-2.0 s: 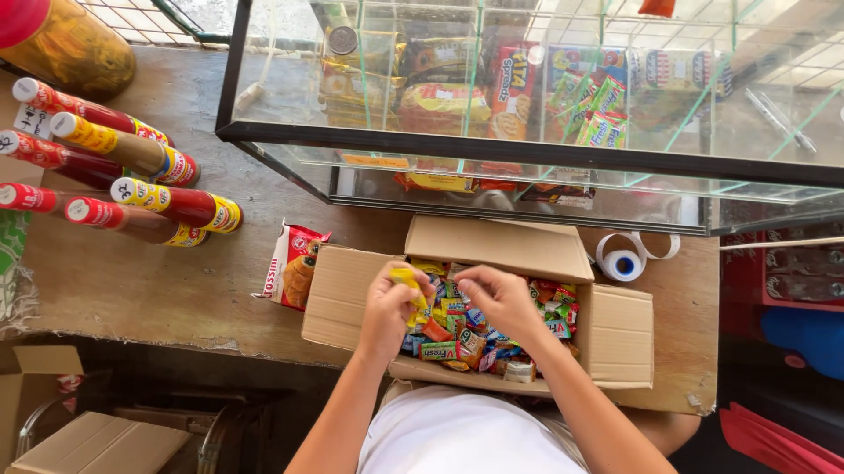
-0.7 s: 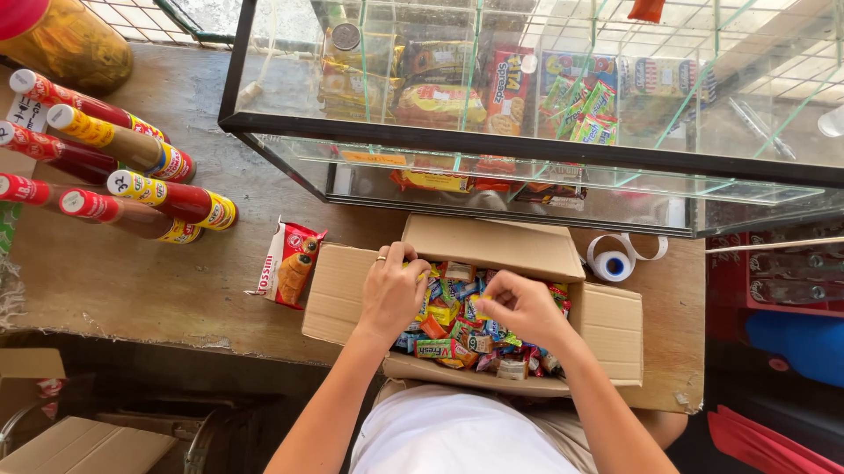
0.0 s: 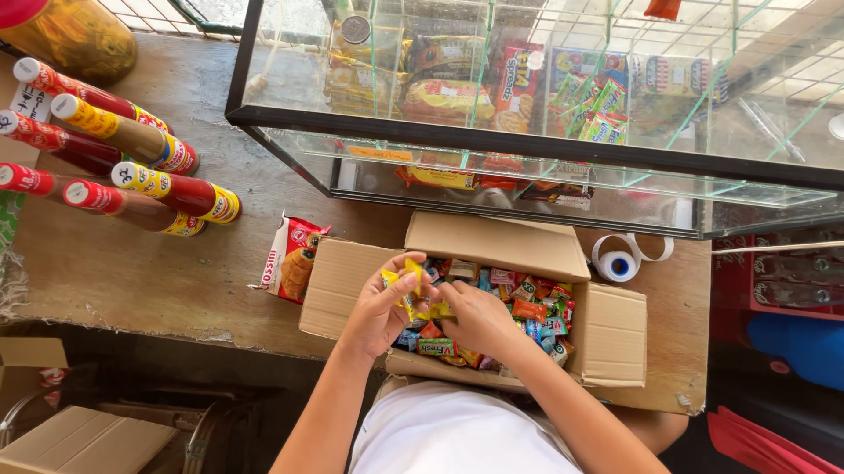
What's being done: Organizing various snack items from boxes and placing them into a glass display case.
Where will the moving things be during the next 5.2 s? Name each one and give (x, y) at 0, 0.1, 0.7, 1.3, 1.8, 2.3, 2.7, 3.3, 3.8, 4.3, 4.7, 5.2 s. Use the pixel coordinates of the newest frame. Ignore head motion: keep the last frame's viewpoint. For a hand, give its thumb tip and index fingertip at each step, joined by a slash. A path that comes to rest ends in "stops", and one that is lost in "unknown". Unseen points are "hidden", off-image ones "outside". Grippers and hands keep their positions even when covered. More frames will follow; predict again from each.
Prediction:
bunch of yellow wrapped candies: (402, 283) (398, 282) (406, 315) (412, 319) (475, 300) (484, 306) (485, 306) (503, 222) (519, 166) (521, 109) stops
left hand: (406, 274)/(416, 259) (409, 280)/(411, 269) (396, 323)/(408, 308) (418, 325)/(418, 313) (490, 314)/(484, 279) (468, 292)/(476, 286) (471, 270)/(501, 283) (496, 232)/(517, 218) (496, 158)/(499, 169) (473, 181)/(472, 160) (475, 192)/(466, 152) (473, 203)/(476, 193)
right hand: (446, 323)/(443, 299) (451, 322)/(445, 295) (441, 314)/(421, 299) (451, 311)/(454, 301) (496, 300)/(494, 301) (494, 319)/(484, 289) (489, 318)/(486, 278) (503, 235)/(509, 212) (520, 173)/(520, 155) (512, 165)/(532, 100) (511, 166)/(530, 105) (535, 158)/(537, 143)

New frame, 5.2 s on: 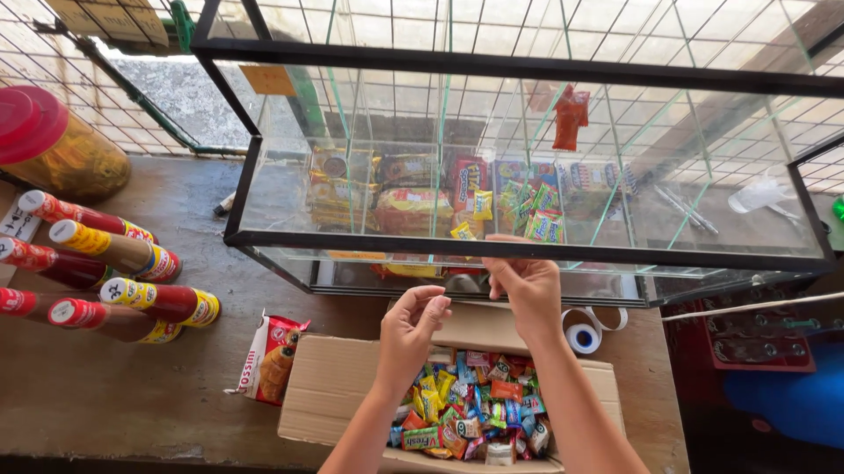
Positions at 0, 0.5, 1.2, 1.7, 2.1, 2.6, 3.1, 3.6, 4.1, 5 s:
bunch of yellow wrapped candies: hidden hidden hidden hidden (439, 384) (406, 365) (404, 356) (432, 339) (475, 293) (471, 228)
left hand: (441, 301)/(443, 290) (414, 339)/(417, 331) (438, 404)/(438, 392) (437, 408)/(435, 401) (449, 397)/(443, 391) (408, 362)/(406, 363) (400, 356)/(399, 356) (409, 326)/(416, 324) (456, 277)/(464, 278) (462, 234)/(457, 223)
right hand: (489, 258)/(489, 244) (460, 273)/(457, 257) (451, 365)/(451, 358) (459, 385)/(461, 379) (458, 376)/(456, 374) (430, 399)/(426, 385) (419, 407)/(422, 396) (450, 353)/(450, 344) (512, 338)/(509, 327) (502, 376)/(499, 364)

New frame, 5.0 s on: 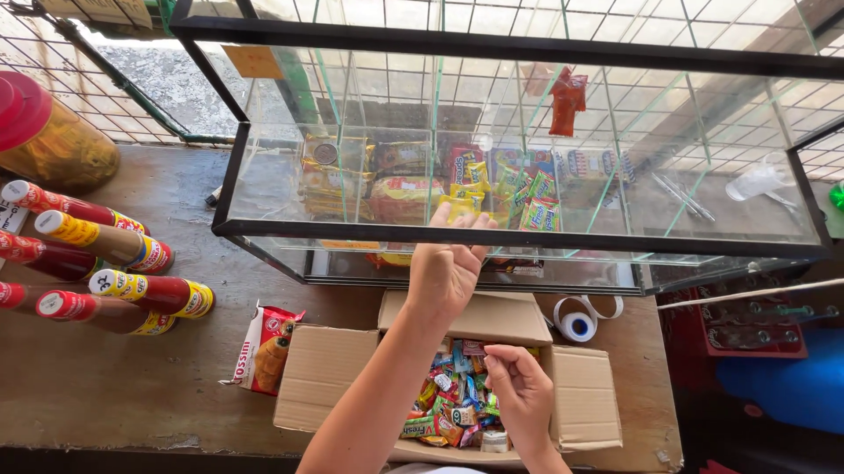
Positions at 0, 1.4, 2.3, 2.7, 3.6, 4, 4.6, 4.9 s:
bunch of brown and white wrapped candies: hidden hidden (442, 369) (406, 363) (420, 387) (408, 385) (429, 389) (460, 395)
left hand: (450, 219)/(447, 208) (432, 368)/(442, 347) (463, 379)/(459, 355) (420, 363)/(423, 351) (438, 396)/(440, 368) (427, 385)/(428, 376) (443, 390)/(448, 376) (480, 405)/(483, 386)
right hand: (491, 362)/(488, 350) (473, 393)/(471, 384) (469, 363)/(475, 355) (456, 400)/(456, 379) (441, 393)/(436, 383) (502, 401)/(505, 391) (521, 416)/(526, 406) (483, 391)/(480, 396)

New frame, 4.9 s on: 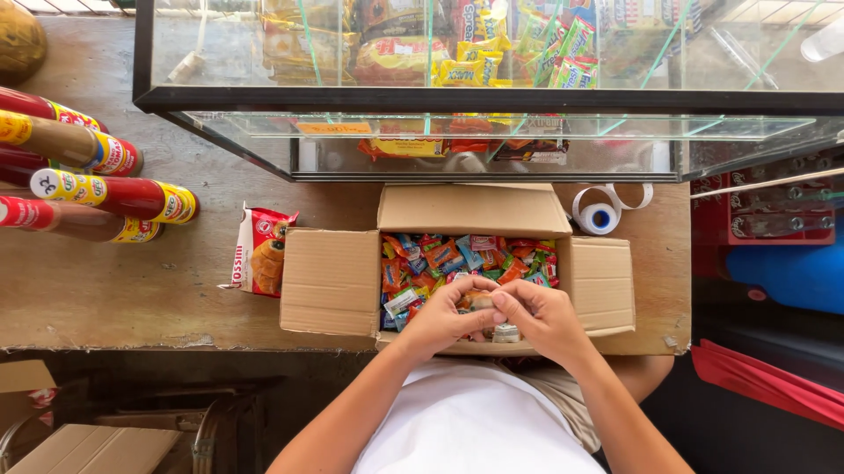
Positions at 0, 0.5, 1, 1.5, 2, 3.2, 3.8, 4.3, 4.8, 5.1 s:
bunch of brown and white wrapped candies: (475, 303) (444, 298) (451, 304) (464, 297) (453, 314) outside outside outside outside hidden
left hand: (497, 314)/(499, 293) (453, 281)/(452, 288) (461, 280)/(469, 278) (467, 277)/(471, 269) (468, 299)/(468, 284) outside outside outside outside (431, 255)/(425, 229)
right hand: (500, 299)/(496, 303) (486, 311)/(494, 292) (497, 300)/(500, 292) (492, 313)/(493, 304) (510, 329)/(515, 322) unknown

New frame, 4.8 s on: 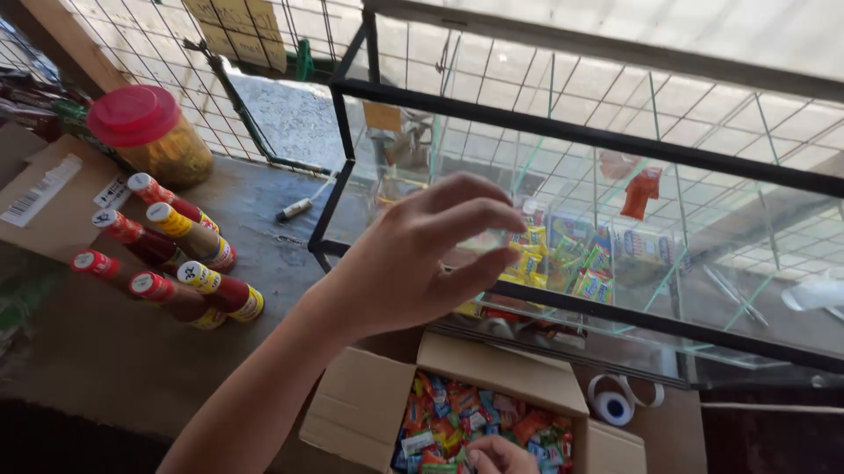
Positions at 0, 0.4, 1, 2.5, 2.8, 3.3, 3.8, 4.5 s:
bunch of orange wrapped candies: hidden hidden hidden (523, 428) (531, 439) (507, 430) (492, 444) (538, 445)
left hand: (518, 263)/(519, 234) (490, 434)/(486, 407) outside/(496, 446) (483, 437)/(482, 422) (500, 451)/(499, 424) (463, 401)/(465, 390) (447, 448)/(464, 429) (445, 456)/(454, 447)
right hand: (476, 450)/(474, 450) (513, 460)/(512, 452) (523, 466)/(521, 458) (513, 432)/(525, 422) (517, 438)/(528, 435) (497, 439)/(490, 420) (492, 456)/(487, 430) (533, 434)/(528, 421)

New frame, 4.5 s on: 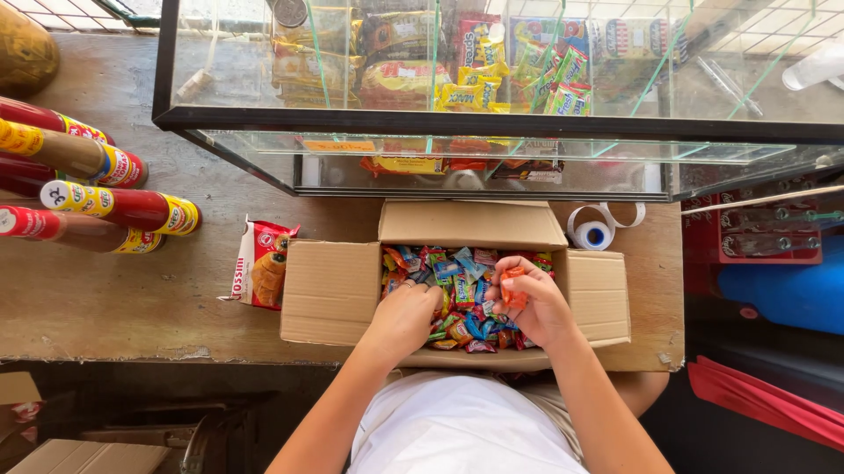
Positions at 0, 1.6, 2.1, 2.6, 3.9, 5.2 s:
bunch of orange wrapped candies: (513, 288) outside outside outside hidden hidden
right hand: (507, 279)/(502, 268) outside outside outside (490, 325)/(486, 280) (509, 282)/(509, 274)

